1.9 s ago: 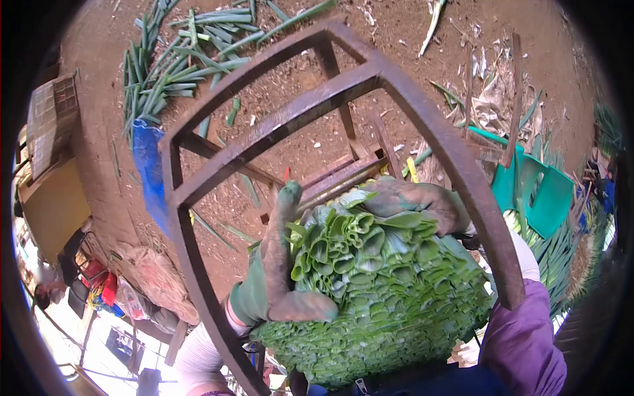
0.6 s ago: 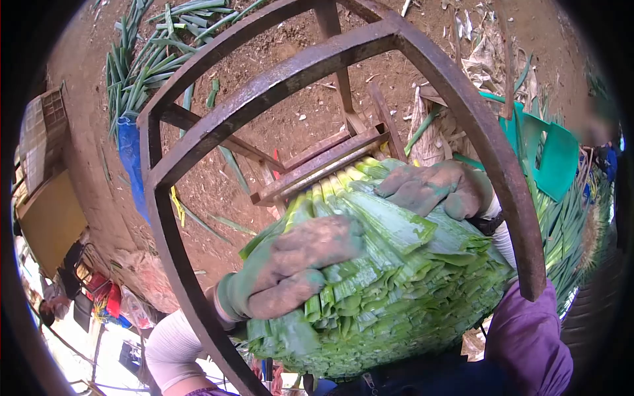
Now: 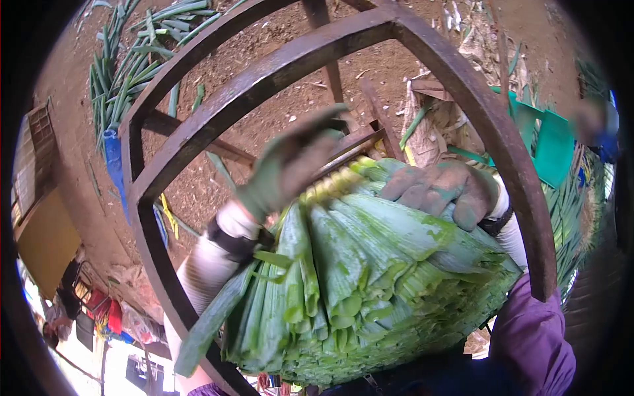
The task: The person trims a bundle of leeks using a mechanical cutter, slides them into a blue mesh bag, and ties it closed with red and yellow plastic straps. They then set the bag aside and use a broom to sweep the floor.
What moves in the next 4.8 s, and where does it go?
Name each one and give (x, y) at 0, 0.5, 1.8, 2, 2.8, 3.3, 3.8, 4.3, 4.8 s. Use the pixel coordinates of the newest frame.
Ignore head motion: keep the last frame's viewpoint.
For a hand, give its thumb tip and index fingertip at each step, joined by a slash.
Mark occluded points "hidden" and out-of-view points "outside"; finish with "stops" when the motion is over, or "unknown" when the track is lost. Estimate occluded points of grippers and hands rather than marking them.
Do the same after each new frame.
bundle of trimmed leeks: (367, 262) (424, 279) (411, 285) (428, 296) (431, 304) (396, 286) (336, 314) (317, 328) (318, 332)
rusty metal bundling frame: (302, 114) (302, 114) (302, 114) (302, 114) (302, 114) (302, 114) (289, 140) (284, 137) (261, 118)
left hand: (333, 140)/(343, 112) (444, 282)/(471, 223) (431, 287)/(443, 244) (442, 278)/(443, 239) (425, 306)/(456, 246) (430, 318)/(464, 272) (426, 320)/(451, 277) (412, 324)/(434, 278) (405, 330)/(430, 276)
right hand: (469, 230)/(423, 232) (483, 172)/(441, 159) (448, 266)/(436, 261) (454, 271)/(440, 264) (482, 231)/(452, 201) (480, 195)/(455, 179) (243, 161)/(248, 105) (217, 128)/(224, 89) (157, 118)/(156, 85)

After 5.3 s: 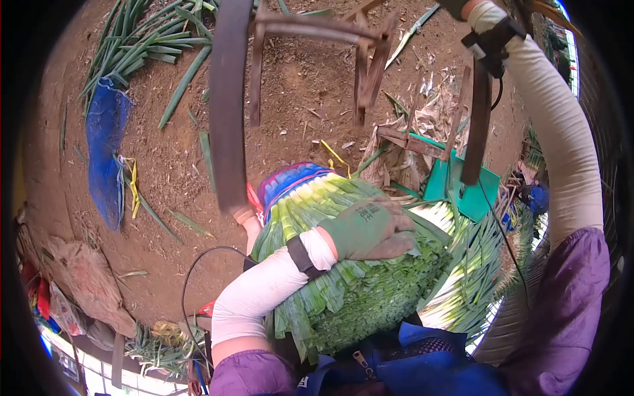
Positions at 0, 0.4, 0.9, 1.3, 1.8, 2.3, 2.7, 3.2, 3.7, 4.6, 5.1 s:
bundle of trimmed leeks: (342, 262) (347, 241) (353, 215) (350, 211) (351, 217) (350, 223) (347, 234) (323, 254) (321, 258) (340, 278) (362, 266)
rusty metal bundling frame: (332, 45) (345, 57) (362, 74) stops
blue mesh bag with red drawstring: (289, 181) (289, 181) (300, 176) (294, 178) (297, 178) (300, 178) (322, 187) (308, 191) (303, 190) (321, 211) (338, 184)

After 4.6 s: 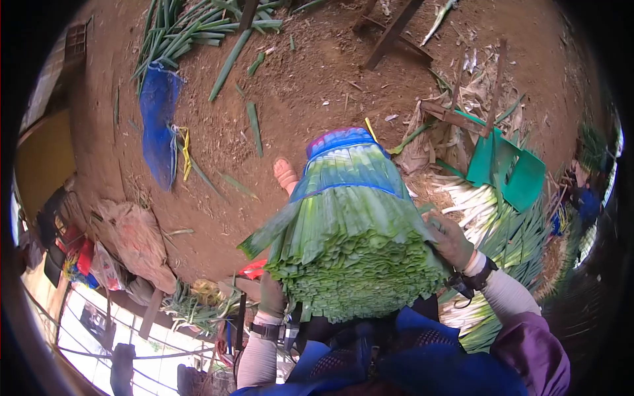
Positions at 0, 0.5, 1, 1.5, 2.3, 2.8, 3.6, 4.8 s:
bundle of trimmed leeks: (352, 233) (365, 225) (341, 217) (336, 207) (364, 224) (361, 238) (362, 249) (348, 229)
blue mesh bag with red drawstring: (347, 170) (386, 148) (383, 156) (386, 158) (424, 167) (410, 171) (374, 181) (273, 194)
left hand: (296, 274)/(296, 259) (287, 272)/(287, 256) (271, 272)/(266, 255) (287, 276)/(282, 257) (299, 273)/(299, 268) (281, 284)/(282, 276) (263, 267)/(272, 279) (217, 243)/(234, 234)
right hand: (427, 230)/(421, 215) (443, 196)/(434, 189) (407, 215)/(400, 210) (392, 197)/(388, 194) (434, 235)/(425, 226) (442, 250)/(438, 243) (427, 231)/(423, 217) (282, 222)/(280, 214)

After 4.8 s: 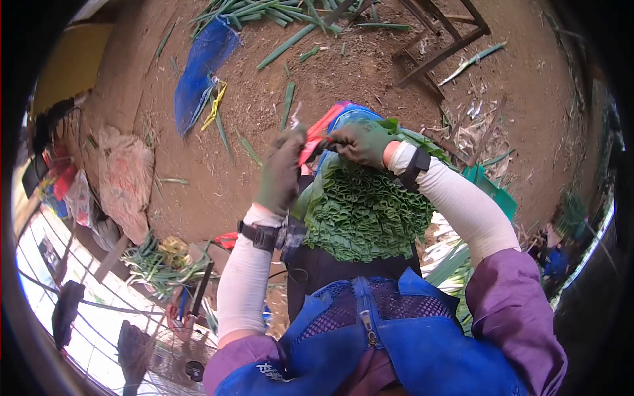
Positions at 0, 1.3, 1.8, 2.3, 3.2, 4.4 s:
bundle of trimmed leeks: (365, 190) (365, 190) (365, 190) (365, 190) (379, 176) (375, 165)
blue mesh bag with red drawstring: (347, 121) (312, 133) (312, 131) (321, 137) (337, 149) (369, 148)
left hand: (305, 132)/(316, 133) (290, 108)/(297, 109) (275, 115)/(280, 116) (325, 190)/(328, 185) (342, 212)/(345, 211) (411, 135)/(415, 139)
right hand: (337, 147)/(332, 145) (309, 145)/(312, 148) (301, 156)/(308, 159) (342, 112)/(343, 119) (347, 111)/(347, 122) (464, 101)/(455, 76)

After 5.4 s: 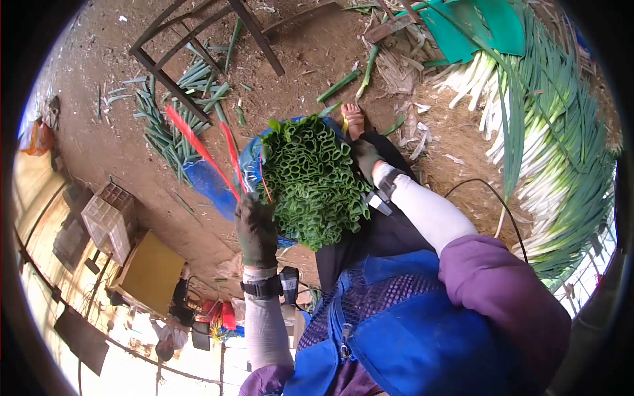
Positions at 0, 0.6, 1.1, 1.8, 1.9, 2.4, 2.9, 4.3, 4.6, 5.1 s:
bundle of trimmed leeks: (307, 178) (298, 192) (301, 180) (306, 166) stops
blue mesh bag with red drawstring: (267, 173) (287, 175) (293, 180) (297, 226) (295, 221) (298, 194) (300, 174) (303, 166) (301, 166) (305, 170)
left hand: (263, 203)/(260, 208) (228, 274)/(230, 273) (220, 323)/(231, 322) outside outside (148, 315)/(149, 296) (298, 251)/(304, 243) (245, 211)/(240, 201) (249, 208)/(243, 201) (267, 230)/(268, 221)
right hand: (344, 157)/(345, 150) (331, 211)/(334, 220) (320, 222)/(330, 214) (288, 362)/(291, 350) (286, 356)/(283, 345) (287, 316)/(284, 315) (288, 220)/(278, 211) (262, 209)/(258, 199) (259, 208)/(255, 197) (297, 171)/(297, 165)

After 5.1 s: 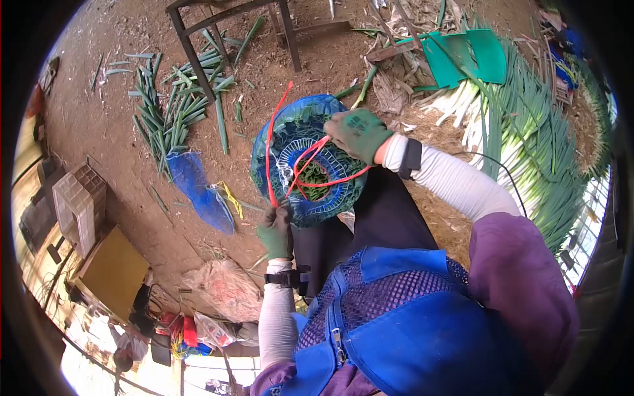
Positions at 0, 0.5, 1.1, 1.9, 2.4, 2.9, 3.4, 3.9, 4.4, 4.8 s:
bundle of trimmed leeks: (310, 160) (310, 160) (310, 160) (310, 160) (310, 160) (310, 160) (310, 160) (310, 160) (321, 149) (317, 149)
blue mesh bag with red drawstring: (310, 160) (311, 160) (310, 162) (311, 162) (311, 161) (312, 162) (323, 157) (323, 157) (333, 157) (328, 158)
left hand: (279, 205)/(279, 197) (288, 188)/(275, 179) (297, 182)/(293, 170) (292, 195)/(294, 182) (288, 181)/(284, 170) (282, 193)/(283, 189) (249, 202)/(249, 194) (266, 171)/(271, 168) (276, 147)/(281, 145) (269, 158)/(274, 153)
right hand: (332, 136)/(333, 132) (301, 139)/(304, 146) (297, 162)/(295, 149) (314, 181)/(308, 176) (299, 175)/(294, 170) (322, 164)/(323, 158) (364, 125)/(366, 126) (342, 110)/(342, 109) (353, 112)/(352, 114) (350, 111)/(350, 113)

